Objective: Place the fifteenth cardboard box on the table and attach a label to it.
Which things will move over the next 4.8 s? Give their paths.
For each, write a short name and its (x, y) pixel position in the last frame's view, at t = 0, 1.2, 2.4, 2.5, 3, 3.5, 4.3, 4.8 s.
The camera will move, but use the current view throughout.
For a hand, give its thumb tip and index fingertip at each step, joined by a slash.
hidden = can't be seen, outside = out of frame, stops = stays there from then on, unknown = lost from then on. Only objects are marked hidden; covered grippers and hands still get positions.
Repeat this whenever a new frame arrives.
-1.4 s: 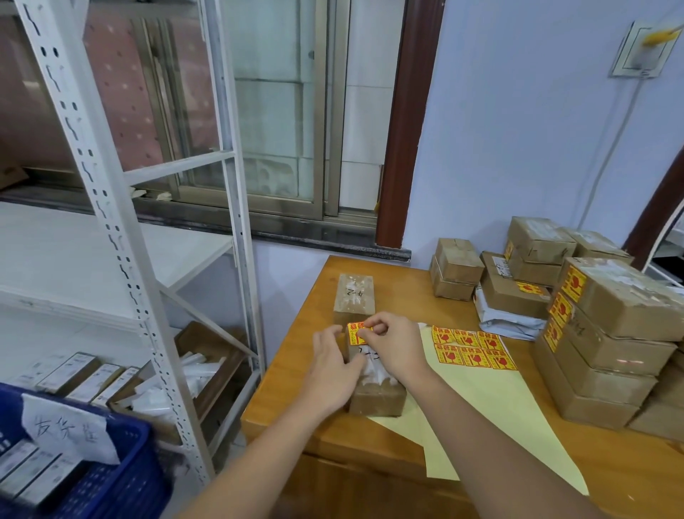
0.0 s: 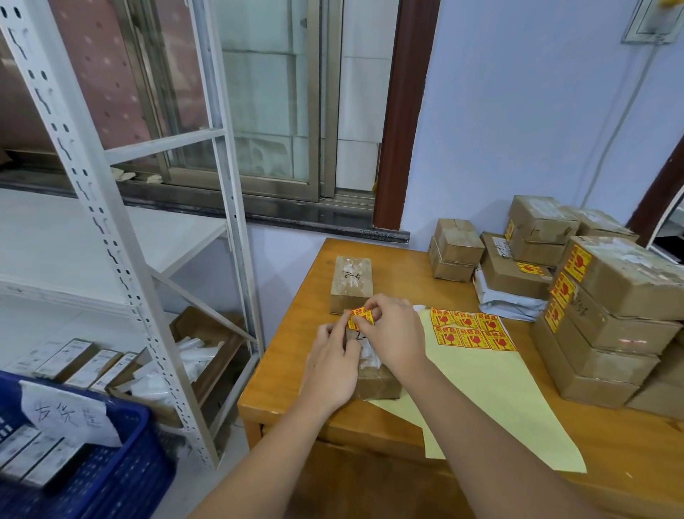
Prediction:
left hand: (351, 330)/(347, 305) (351, 309)/(354, 314) (343, 302)/(345, 329) (345, 302)/(346, 327) (352, 318)/(351, 313) (347, 319)/(352, 314) (343, 315)/(344, 310) (345, 316)/(345, 308)

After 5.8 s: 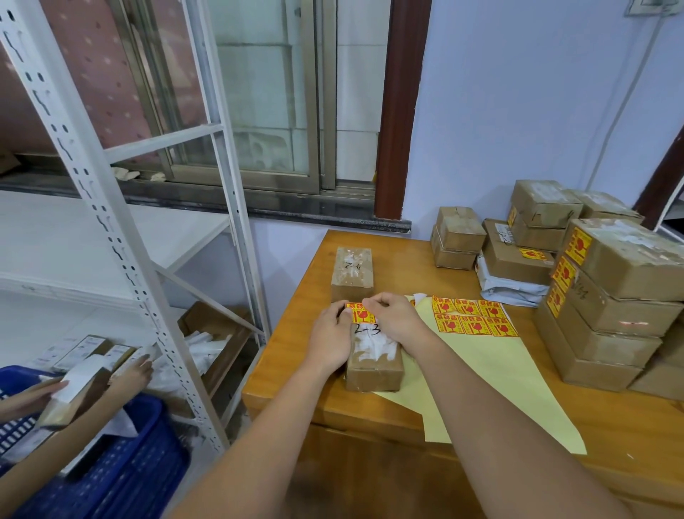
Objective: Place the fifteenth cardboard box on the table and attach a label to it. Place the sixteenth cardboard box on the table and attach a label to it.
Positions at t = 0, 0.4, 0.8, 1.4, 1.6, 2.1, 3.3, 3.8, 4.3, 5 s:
cardboard box marked 2-3: (374, 355) (375, 355) (374, 355) (374, 358) (374, 357) (372, 355) (373, 362) (450, 288) (478, 236) (459, 208)
yellow and red fragile sticker: (360, 312) (360, 312) (360, 313) (364, 317) (365, 317) (360, 313) (364, 321) (441, 254) (474, 209) (455, 191)
left hand: (346, 306)/(345, 299) (346, 305)/(348, 300) (346, 305)/(349, 302) (368, 295)/(351, 311) (372, 300)/(355, 313) (359, 311)/(351, 303) (339, 343)/(345, 319) (404, 325)/(394, 297) (438, 310)/(431, 288) (429, 282)/(430, 263)
right hand: (365, 298)/(364, 307) (362, 313)/(362, 302) (364, 319)/(365, 303) (365, 320)/(365, 303) (365, 320)/(366, 305) (364, 315)/(367, 303) (343, 352)/(372, 315) (431, 284)/(459, 252) (464, 230)/(493, 212) (449, 193)/(465, 205)

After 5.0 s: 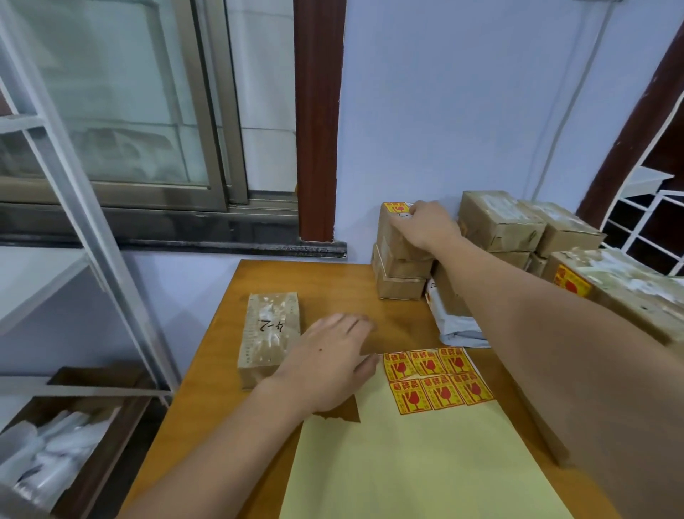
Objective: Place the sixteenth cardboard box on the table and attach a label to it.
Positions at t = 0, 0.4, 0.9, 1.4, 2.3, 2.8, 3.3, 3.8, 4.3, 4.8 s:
cardboard box marked 2-4: (268, 336) (268, 336) (274, 338) (296, 360) (325, 450) (327, 453) (325, 449) (329, 466) (336, 479) (336, 479)
left hand: (380, 345)/(378, 313) (328, 346)/(319, 307) (257, 324)/(254, 320) (257, 356)/(275, 327) (321, 434)/(292, 381) (342, 465)/(299, 394) (331, 455)/(300, 393) (334, 442)/(300, 379) (482, 494)/(479, 436) (461, 499)/(430, 438)
right hand: (391, 212)/(409, 223) (357, 254)/(360, 242) (264, 338)/(284, 311) (267, 370)/(304, 320) (340, 462)/(347, 400) (352, 462)/(350, 402) (343, 451)/(347, 394) (357, 461)/(370, 387) (449, 493)/(437, 433) (473, 485)/(462, 459)

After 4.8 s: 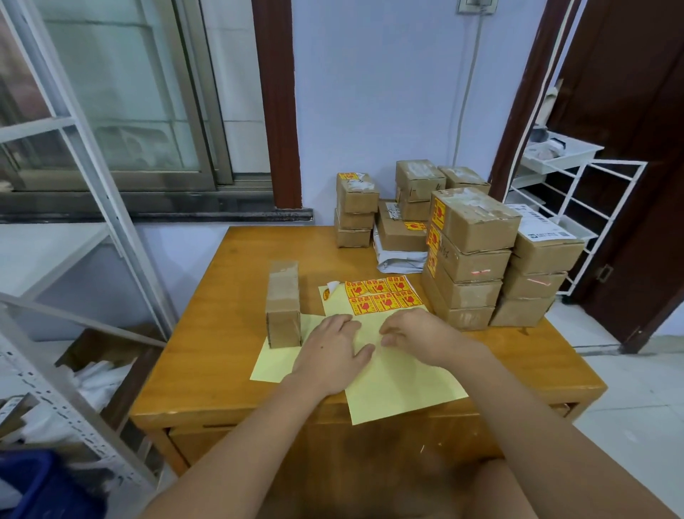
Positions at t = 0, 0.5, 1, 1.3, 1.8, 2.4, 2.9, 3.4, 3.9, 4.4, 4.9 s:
yellow and red fragile sticker: (329, 291) (329, 291) (329, 293) (331, 278) (359, 300) (362, 337) (343, 311) (322, 301) (291, 295) (278, 273) (282, 271)
left hand: (371, 341)/(358, 317) (372, 340)/(358, 315) (372, 339)/(359, 316) (372, 338)/(359, 315) (349, 321)/(348, 315) (354, 332)/(353, 321) (329, 309)/(339, 290) (298, 310)/(321, 310) (282, 298)/(285, 280) (268, 274)/(271, 253) (274, 273)/(277, 256)
right hand: (382, 339)/(381, 331) (337, 284)/(326, 280) (336, 283)/(330, 281) (338, 278)/(338, 277) (368, 306)/(366, 297) (372, 346)/(369, 339) (354, 326)/(353, 319) (330, 311)/(329, 307) (301, 299)/(297, 295) (279, 270)/(279, 260) (284, 269)/(284, 260)

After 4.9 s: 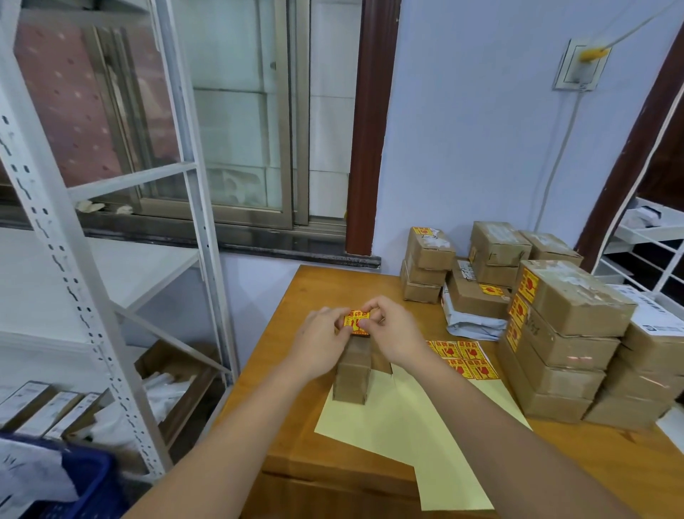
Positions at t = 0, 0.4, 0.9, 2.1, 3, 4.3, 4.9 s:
cardboard box marked 2-4: (354, 362) (354, 362) (354, 362) (357, 366) (360, 368) (363, 374) (361, 377)
yellow and red fragile sticker: (357, 322) (358, 322) (357, 321) (357, 332) (361, 333) (357, 340) (356, 340)
left hand: (350, 323)/(353, 305) (351, 322)/(353, 304) (352, 321)/(354, 305) (352, 326)/(347, 325) (348, 327)/(352, 314) (349, 322)/(350, 327) (345, 323)/(351, 322)
right hand: (359, 320)/(361, 311) (360, 322)/(361, 312) (358, 327)/(361, 317) (349, 316)/(355, 313) (355, 335)/(359, 311) (362, 340)/(363, 316) (342, 342)/(355, 325)

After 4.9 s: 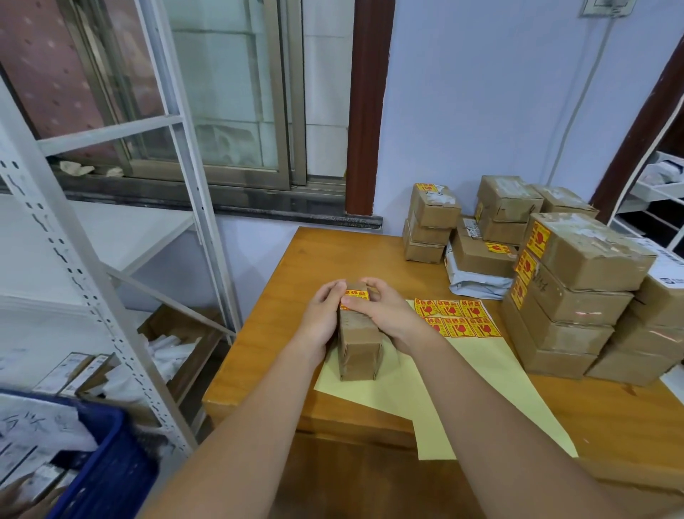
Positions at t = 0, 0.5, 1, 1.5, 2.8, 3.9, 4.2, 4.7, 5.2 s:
cardboard box marked 2-4: (359, 334) (360, 334) (361, 336) (361, 336) (359, 339) (358, 340) (360, 342) (358, 348) (386, 300)
left hand: (343, 281)/(349, 281) (343, 286)/(350, 283) (342, 287)/(350, 284) (342, 286)/(346, 281) (343, 289)/(350, 283) (344, 290)/(350, 283) (344, 292)/(344, 284) (347, 291)/(351, 291) (367, 273)/(340, 260)
right hand: (340, 301)/(353, 284) (340, 302)/(353, 284) (343, 303)/(353, 281) (359, 310)/(358, 280) (357, 304)/(357, 285) (350, 300)/(359, 282) (352, 299)/(358, 282) (335, 353)/(357, 297) (410, 302)/(411, 277)

